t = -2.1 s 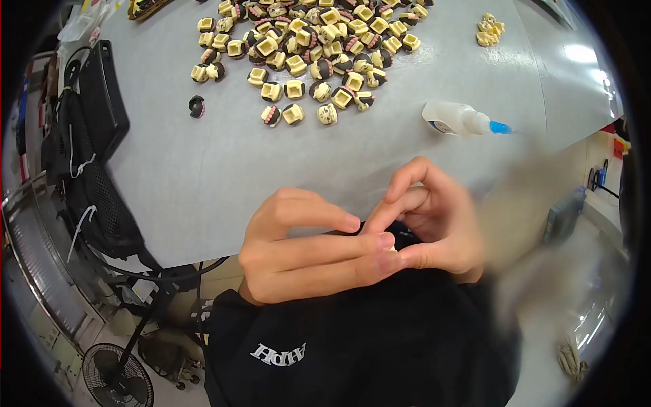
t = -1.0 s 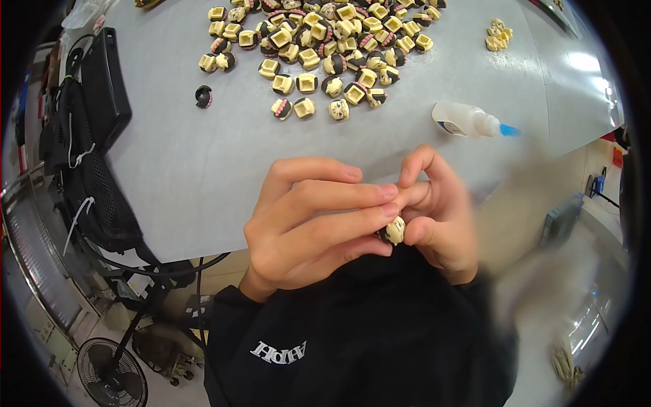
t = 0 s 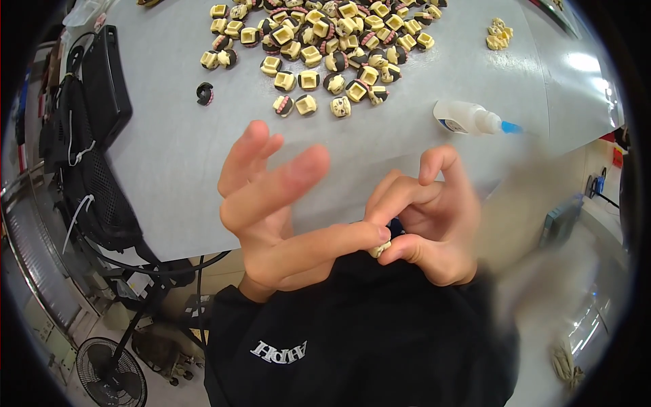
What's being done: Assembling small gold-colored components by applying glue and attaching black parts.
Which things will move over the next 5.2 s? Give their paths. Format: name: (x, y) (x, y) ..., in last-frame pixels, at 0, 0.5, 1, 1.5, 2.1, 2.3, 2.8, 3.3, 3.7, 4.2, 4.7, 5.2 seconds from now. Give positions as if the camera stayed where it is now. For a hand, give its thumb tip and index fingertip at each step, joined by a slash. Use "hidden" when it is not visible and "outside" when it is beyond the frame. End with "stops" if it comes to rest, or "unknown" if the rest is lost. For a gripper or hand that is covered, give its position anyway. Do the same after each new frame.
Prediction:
glue bottle with blue nozzle: (471, 119) (471, 119) (471, 119) (471, 119) (504, 138) (484, 130) (510, 146) (498, 147) (501, 144) (505, 144) (508, 143) (485, 111)
assembled cream-and-black figurine: (380, 247) (370, 144) hidden hidden hidden hidden hidden hidden hidden hidden hidden hidden
black C-shaped part: (204, 92) (204, 92) (212, 103) (227, 120) (363, 181) (360, 193) (379, 215) (391, 219) (391, 218) (390, 216) (377, 212) (359, 196)
left hand: (368, 231)/(366, 236) (261, 154)/(240, 117) (219, 111)/(204, 98) (218, 133)/(209, 126) (366, 194)/(350, 158) (369, 198)/(361, 176) (391, 214)/(385, 191) (406, 237)/(396, 199) unknown
right hand: (382, 258)/(424, 179) (361, 166)/(397, 140) (384, 164)/(398, 158) (475, 161)/(503, 164) (517, 146)/(499, 105) (517, 139)/(494, 99) (548, 147)/(505, 107) (545, 154)/(489, 116) (543, 154)/(488, 116) (545, 157)/(493, 116) (534, 154)/(498, 111) (463, 128)/(510, 109)

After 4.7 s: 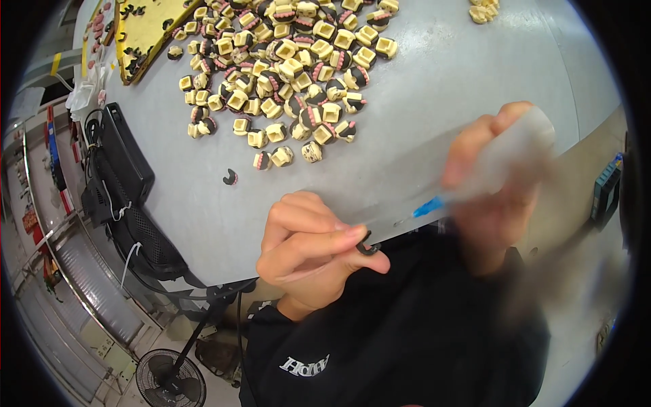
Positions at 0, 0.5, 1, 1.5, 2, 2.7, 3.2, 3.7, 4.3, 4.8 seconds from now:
glue bottle with blue nozzle: (496, 165) (474, 118) (462, 116) stops
black C-shaped part: (365, 246) (344, 236) (340, 230) (357, 245) (374, 259) (383, 264) (402, 231) (390, 241) (372, 249) (365, 182)
small cream-gold component: hidden hidden hidden (512, 9) (415, 264) (392, 267) (407, 247) (398, 244) (376, 252) (370, 184)
left hand: (393, 263)/(363, 235) (373, 254)/(339, 226) (370, 246)/(336, 221) unknown
right hand: (536, 174)/(491, 114) (457, 138)/(505, 107) (522, 58)/(523, 27) (516, 25)/(517, 5) (414, 279)/(420, 261) (400, 277)/(393, 245) (412, 262)/(387, 218) (418, 255)/(370, 221) (386, 274)/(358, 224) (378, 191)/(366, 171)

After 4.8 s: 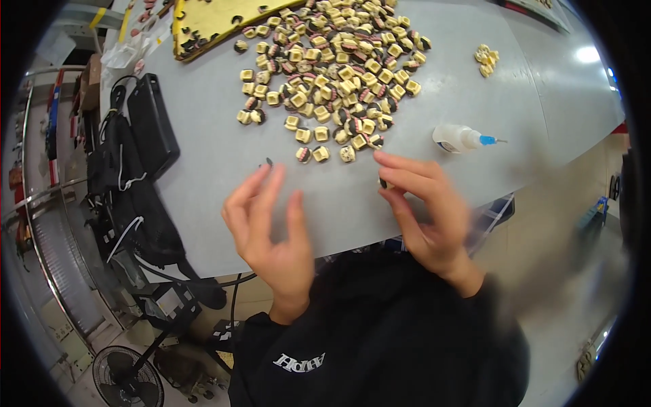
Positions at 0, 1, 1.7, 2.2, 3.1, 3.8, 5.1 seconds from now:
glue bottle with blue nozzle: (459, 138) (459, 138) (483, 159) (468, 176) (454, 178) (457, 174) (459, 131)
black C-shaped part: (267, 163) (322, 200) (369, 207) (362, 215) (376, 218) (375, 216) (350, 213)
small cream-gold component: (388, 182) (365, 159) stops
left hand: (295, 193)/(279, 169) (329, 206)/(309, 183) (367, 218)/(356, 201) (367, 224)/(348, 205) (374, 224)/(359, 201) (372, 228)/(349, 197) (359, 219)/(337, 199)
right hand: (389, 193)/(387, 171) (457, 151)/(488, 122) (506, 179)/(487, 128) (511, 184)/(470, 147) (502, 177)/(453, 150) (497, 174)/(462, 146) (484, 79)/(486, 64)

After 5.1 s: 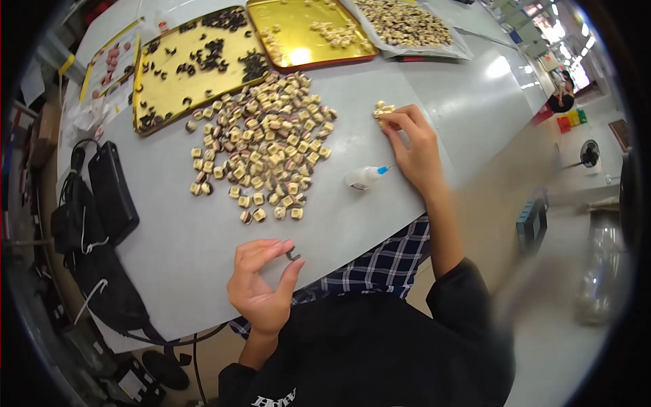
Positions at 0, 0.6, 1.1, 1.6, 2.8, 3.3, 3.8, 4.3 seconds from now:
black C-shaped part: (292, 253) (298, 252) (317, 266) (317, 274) (324, 244) hidden hidden hidden
small cream-gold component: (384, 122) (361, 187) (331, 261) (323, 272) (329, 239) hidden hidden hidden
left hand: (300, 260)/(280, 245) (306, 257)/(289, 244) (317, 271)/(304, 256) (323, 279)/(310, 263) (300, 263)/(295, 259) (286, 243)/(283, 229) (203, 83)/(159, 75) (232, 42)/(198, 23)
right hand: (385, 131)/(386, 119) (442, 155)/(446, 144) (339, 266)/(335, 247) (329, 272)/(320, 251) (343, 237)/(323, 231) (337, 217)/(334, 186) (442, 172)/(443, 155) (434, 187)/(439, 173)

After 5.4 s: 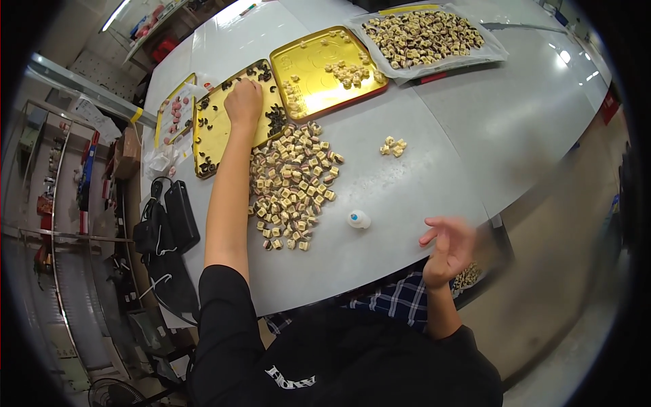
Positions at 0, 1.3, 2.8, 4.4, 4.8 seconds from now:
handful of black C-shaped parts: (244, 90) (233, 259) stops
left hand: (254, 82)/(248, 90) (242, 251)/(233, 256) (251, 260)/(239, 252) stops
right hand: (446, 230)/(445, 221) (416, 155)/(406, 141) (330, 36)/(329, 33) (302, 105)/(288, 84) (307, 108)/(295, 87)

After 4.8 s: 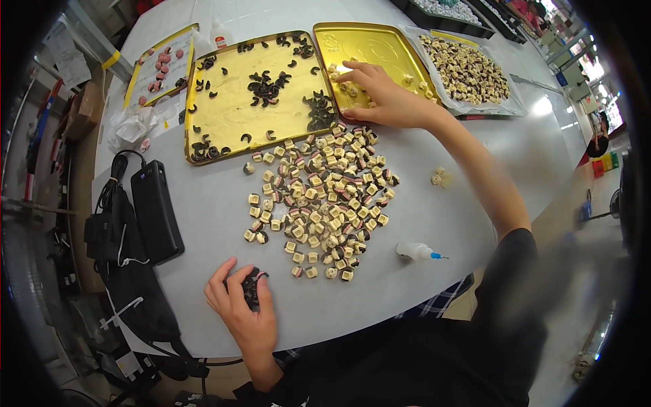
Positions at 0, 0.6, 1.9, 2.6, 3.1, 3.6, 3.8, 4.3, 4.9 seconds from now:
handful of cream-gold components: (351, 90) (374, 94) (357, 83) (357, 76) (358, 61) (456, 152) (441, 173) (453, 174) (453, 174)
left hand: (260, 283)/(249, 273) (262, 283)/(250, 272) (266, 284)/(254, 272) (267, 283)/(253, 270) (268, 283)/(255, 271) (263, 280)/(251, 268) (249, 280)/(244, 269) (246, 285)/(242, 275) (262, 281)/(258, 274)
right hand: (355, 107)/(345, 79) (387, 114)/(370, 65) (344, 79)/(353, 77) (345, 74)/(357, 75) (349, 57)/(361, 60) (447, 139)/(453, 145) (448, 153)/(449, 155) (473, 167)/(460, 143) (436, 266)/(436, 241)

